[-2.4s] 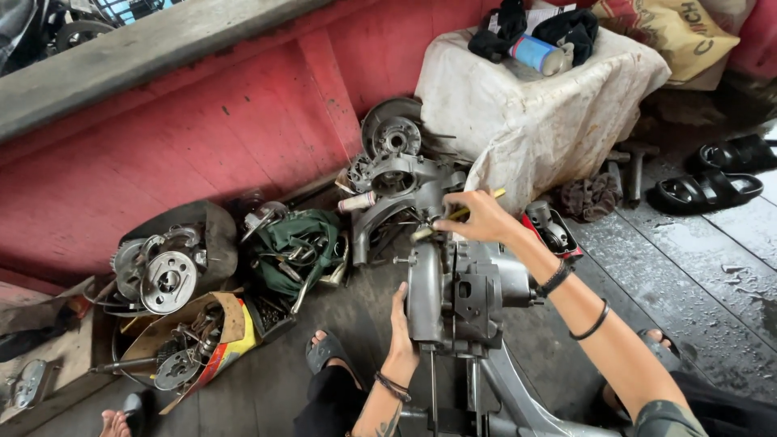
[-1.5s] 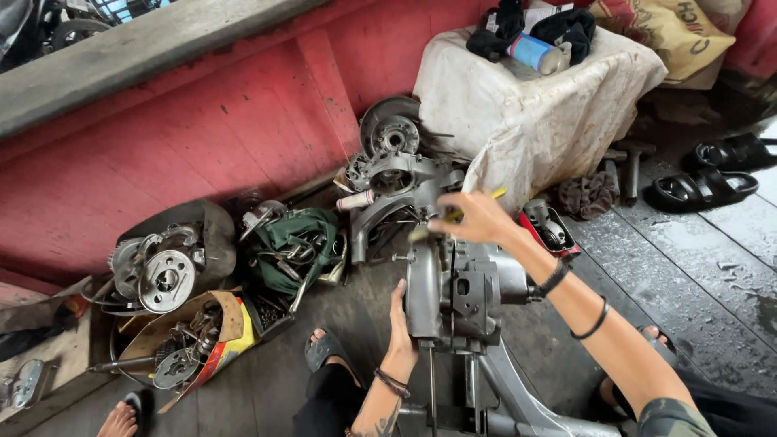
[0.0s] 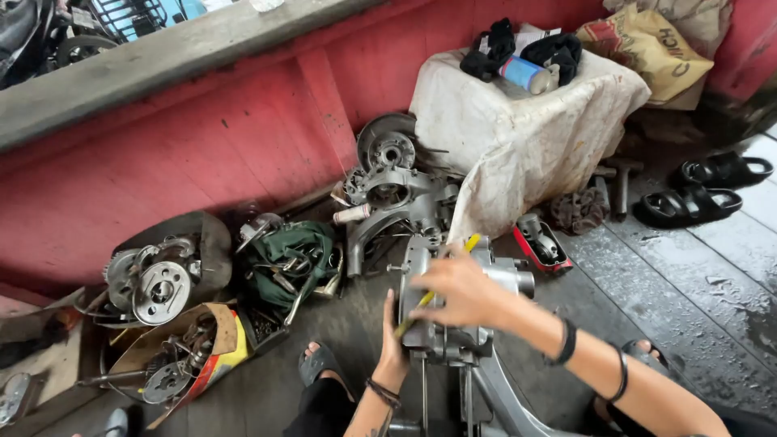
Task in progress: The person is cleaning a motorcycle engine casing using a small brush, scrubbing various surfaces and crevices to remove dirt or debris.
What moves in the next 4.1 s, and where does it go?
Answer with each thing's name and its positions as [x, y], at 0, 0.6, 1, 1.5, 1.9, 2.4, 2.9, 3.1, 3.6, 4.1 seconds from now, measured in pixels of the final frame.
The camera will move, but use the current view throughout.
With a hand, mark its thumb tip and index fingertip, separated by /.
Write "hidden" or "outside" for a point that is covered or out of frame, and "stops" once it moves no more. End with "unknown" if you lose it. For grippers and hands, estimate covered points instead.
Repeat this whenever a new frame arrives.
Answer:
small yellow-handled brush: [436, 288] [432, 295] [435, 289] [452, 269] [433, 311] [432, 312] [435, 306] [452, 265] [452, 274] [448, 268]
left hand: [395, 306]/[401, 292] [410, 312]/[401, 288] [396, 304]/[406, 289] [391, 294]/[415, 289] [393, 294]/[409, 293] [391, 296]/[407, 291] [393, 298]/[411, 292] stops
right hand: [416, 304]/[428, 287] [411, 310]/[423, 295] [413, 310]/[418, 291] [420, 305]/[430, 289] [413, 329]/[421, 311] [413, 347]/[417, 317] [425, 329]/[436, 307] [421, 291]/[440, 279] [429, 304]/[435, 284] [422, 303]/[427, 278]

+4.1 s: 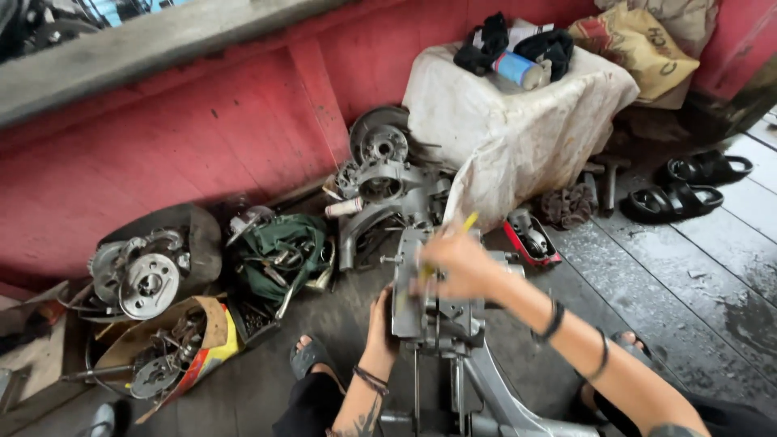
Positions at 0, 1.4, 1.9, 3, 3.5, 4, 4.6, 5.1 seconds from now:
small yellow-handled brush: [439, 257] [439, 292] [451, 251] [450, 256] [464, 265] [443, 293] [424, 270] [420, 236]
left hand: [385, 294]/[396, 285] [380, 295]/[389, 289] [381, 297]/[388, 290] [390, 282]/[385, 292] [391, 276]/[389, 288] [384, 280]/[394, 290] stops
right hand: [414, 292]/[418, 267] [424, 311]/[432, 296] [425, 278]/[438, 266] [424, 285]/[434, 265] [433, 291]/[457, 282] [426, 313]/[433, 289] [410, 295]/[409, 270] [405, 279]/[398, 254]

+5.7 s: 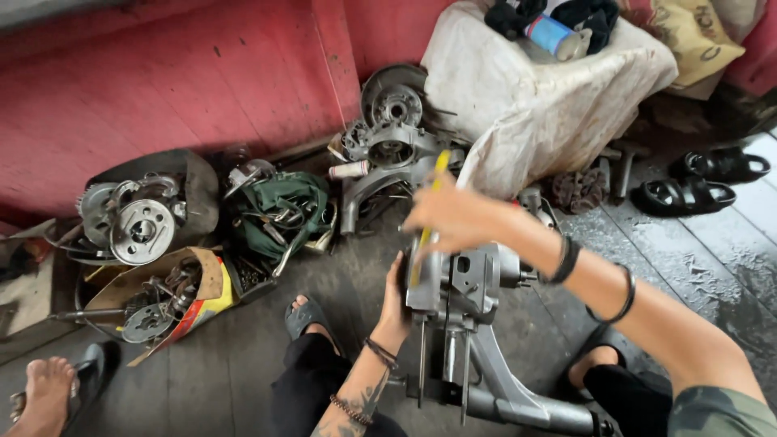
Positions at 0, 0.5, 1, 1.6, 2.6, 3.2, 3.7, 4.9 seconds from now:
small yellow-handled brush: [429, 220] [441, 209] [445, 221] [465, 207] [444, 270] [457, 271] [472, 196] [467, 237]
left hand: [395, 246]/[407, 253] [401, 246]/[412, 252] [403, 243]/[414, 248] [413, 238]/[418, 243] [411, 240]/[408, 249] [416, 237]/[416, 249] [407, 250]/[415, 262] [402, 250]/[396, 260]
right hand: [417, 262]/[419, 232] [421, 254]/[427, 226] [428, 272]/[434, 240] [442, 257]/[447, 226] [422, 306]/[432, 278] [429, 299]/[449, 277] [456, 190]/[468, 198] [448, 238]/[460, 245]

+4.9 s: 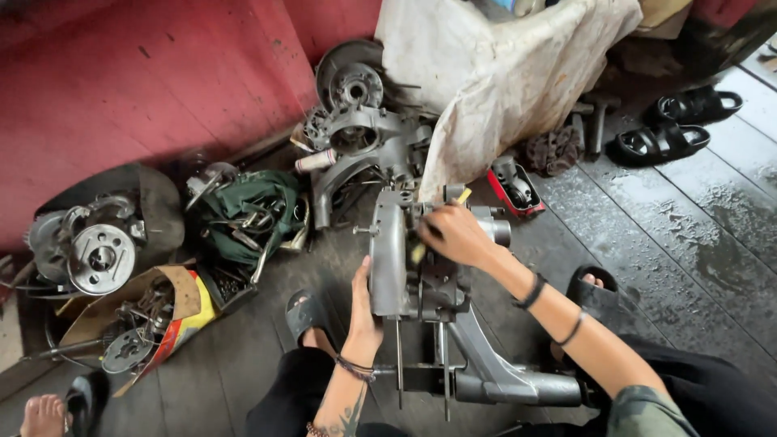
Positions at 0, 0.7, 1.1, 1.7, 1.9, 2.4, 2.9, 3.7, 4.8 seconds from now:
small yellow-handled brush: [439, 226] [459, 270] [436, 297] [435, 315] [437, 308] [441, 310] [439, 294] [468, 333] [366, 332]
left hand: [371, 250]/[371, 257] [382, 240]/[364, 240] [369, 262]/[377, 248] [366, 270]/[381, 261] [367, 271]/[384, 262] [371, 253]/[377, 259] [373, 252]/[384, 251] [350, 258]/[356, 241] [378, 327]/[377, 301]
right hand: [420, 229]/[434, 234] [465, 284]/[461, 256] [439, 313]/[438, 301] [438, 318]/[435, 299] [439, 320]/[448, 292] [440, 307]/[449, 277] [437, 294]/[435, 277] [479, 342]/[465, 316] [454, 424]/[440, 386]

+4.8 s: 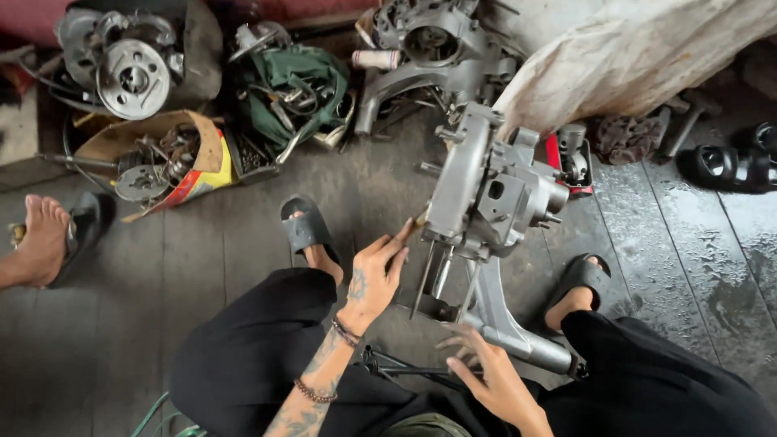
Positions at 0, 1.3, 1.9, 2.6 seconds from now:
small yellow-handled brush: [391, 249] [412, 215] [425, 227] [434, 197]
silver engine casing with swingarm and long studs: [488, 204] [512, 185] stops
left hand: [405, 248]/[413, 222] [428, 215]/[442, 200] [457, 221]/[457, 213] [465, 194]/[468, 181]
right hand: [449, 361]/[445, 323] [476, 335]/[469, 316] [527, 282]/[536, 271] [511, 184]/[479, 188]

